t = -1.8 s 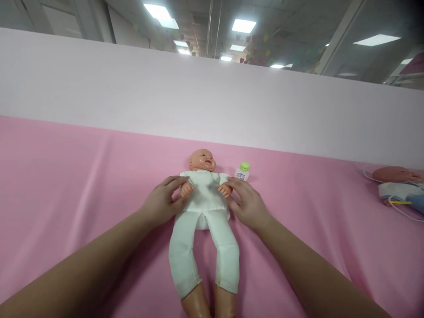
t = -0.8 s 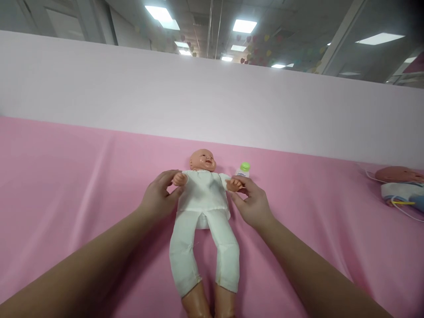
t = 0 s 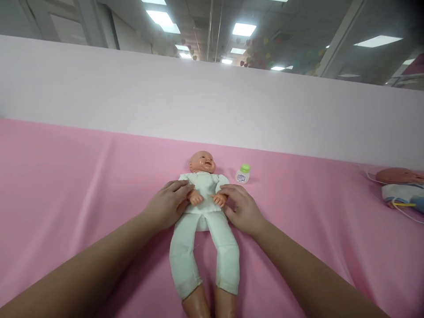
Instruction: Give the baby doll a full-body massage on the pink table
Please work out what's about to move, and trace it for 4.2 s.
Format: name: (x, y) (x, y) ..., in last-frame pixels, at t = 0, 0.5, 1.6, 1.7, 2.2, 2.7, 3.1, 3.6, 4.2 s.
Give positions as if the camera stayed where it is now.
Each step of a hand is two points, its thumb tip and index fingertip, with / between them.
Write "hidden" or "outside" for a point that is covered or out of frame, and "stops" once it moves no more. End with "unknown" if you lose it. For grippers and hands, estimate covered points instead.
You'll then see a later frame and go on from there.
left hand: (188, 199)/(195, 189) (164, 174)/(164, 177) (192, 201)/(197, 191) (191, 200)/(194, 188) (158, 174)/(158, 177) (190, 190)/(188, 182) (189, 199)/(196, 190) (172, 180)/(171, 180) (150, 180)/(141, 169)
right hand: (224, 204)/(217, 195) (247, 180)/(252, 179) (225, 204)/(211, 201) (226, 202)/(216, 195) (249, 185)/(252, 184) (231, 194)/(226, 186) (222, 202)/(210, 200) (237, 186)/(237, 177) (245, 183)/(247, 180)

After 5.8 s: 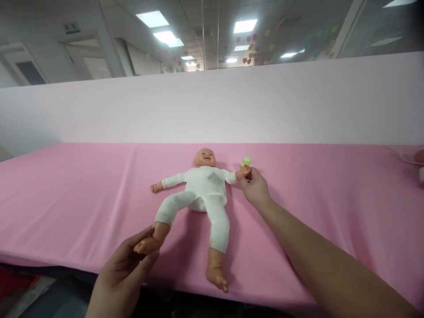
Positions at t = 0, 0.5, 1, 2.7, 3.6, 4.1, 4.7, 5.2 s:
left hand: (159, 245)/(155, 230) (186, 201)/(184, 189) (186, 223)/(183, 207) (193, 210)/(193, 201) (166, 290)/(171, 268) (183, 237)/(185, 219) (185, 238)/(187, 217) unknown
right hand: (238, 174)/(240, 171) (220, 192)/(211, 188) (224, 191)/(215, 185) (222, 191)/(215, 184) (251, 177)/(260, 170) (224, 189)/(221, 184) (235, 176)/(238, 172) (254, 180)/(263, 175)

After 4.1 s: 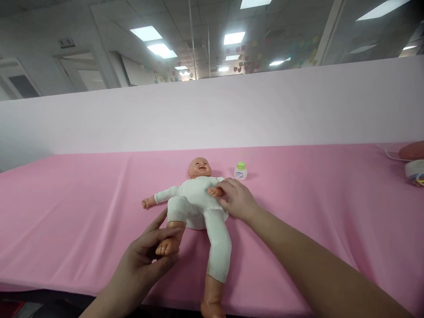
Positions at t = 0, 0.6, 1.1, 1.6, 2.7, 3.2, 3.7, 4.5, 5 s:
right hand: (219, 196)/(216, 191) (229, 182)/(232, 177) (249, 184)/(259, 179) (237, 177)/(243, 170) (243, 177)/(248, 174) (247, 180)/(254, 176) (219, 192)/(217, 185) (237, 177)/(241, 172) (247, 182)/(254, 178)

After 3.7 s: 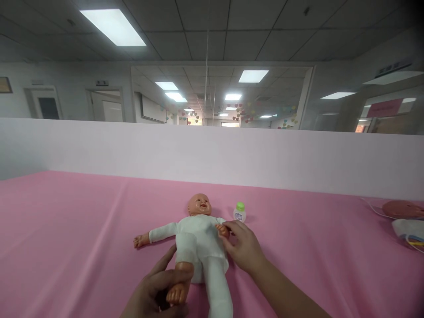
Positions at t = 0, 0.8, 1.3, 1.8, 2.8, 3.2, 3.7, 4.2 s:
right hand: (223, 235)/(221, 226) (241, 220)/(244, 214) (250, 225)/(257, 221) (220, 241)/(215, 234) (249, 226)/(255, 220) (223, 239)/(219, 232) (229, 231)/(227, 224) (251, 228)/(258, 222)

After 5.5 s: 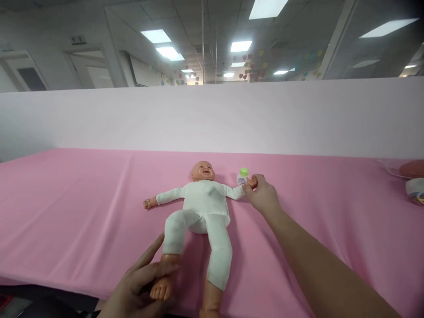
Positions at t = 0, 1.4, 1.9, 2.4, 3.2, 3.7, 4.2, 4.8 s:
left hand: (170, 292)/(179, 263) (156, 179)/(159, 182) (160, 205)/(151, 204) (169, 185)/(168, 186) (197, 192)/(202, 187) (164, 179)/(169, 181) (167, 175)/(171, 179) (196, 195)/(200, 189)
right hand: (246, 186)/(250, 180) (235, 316)/(238, 280) (226, 317)/(234, 272) (235, 289)/(234, 253) (209, 189)/(215, 185) (233, 301)/(235, 270) (224, 300)/(228, 274) (201, 216)/(204, 205)

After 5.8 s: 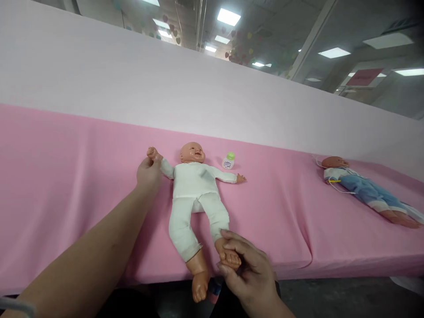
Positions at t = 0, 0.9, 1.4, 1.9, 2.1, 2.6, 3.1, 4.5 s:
left hand: (160, 156)/(161, 161) (181, 172)/(183, 166) unknown
right hand: (221, 266)/(224, 247) (222, 186)/(222, 183) (234, 248)/(232, 234) (229, 235)/(228, 219) (214, 211)/(214, 200) (216, 225)/(215, 205) (224, 286)/(220, 255) (223, 266)/(224, 247)

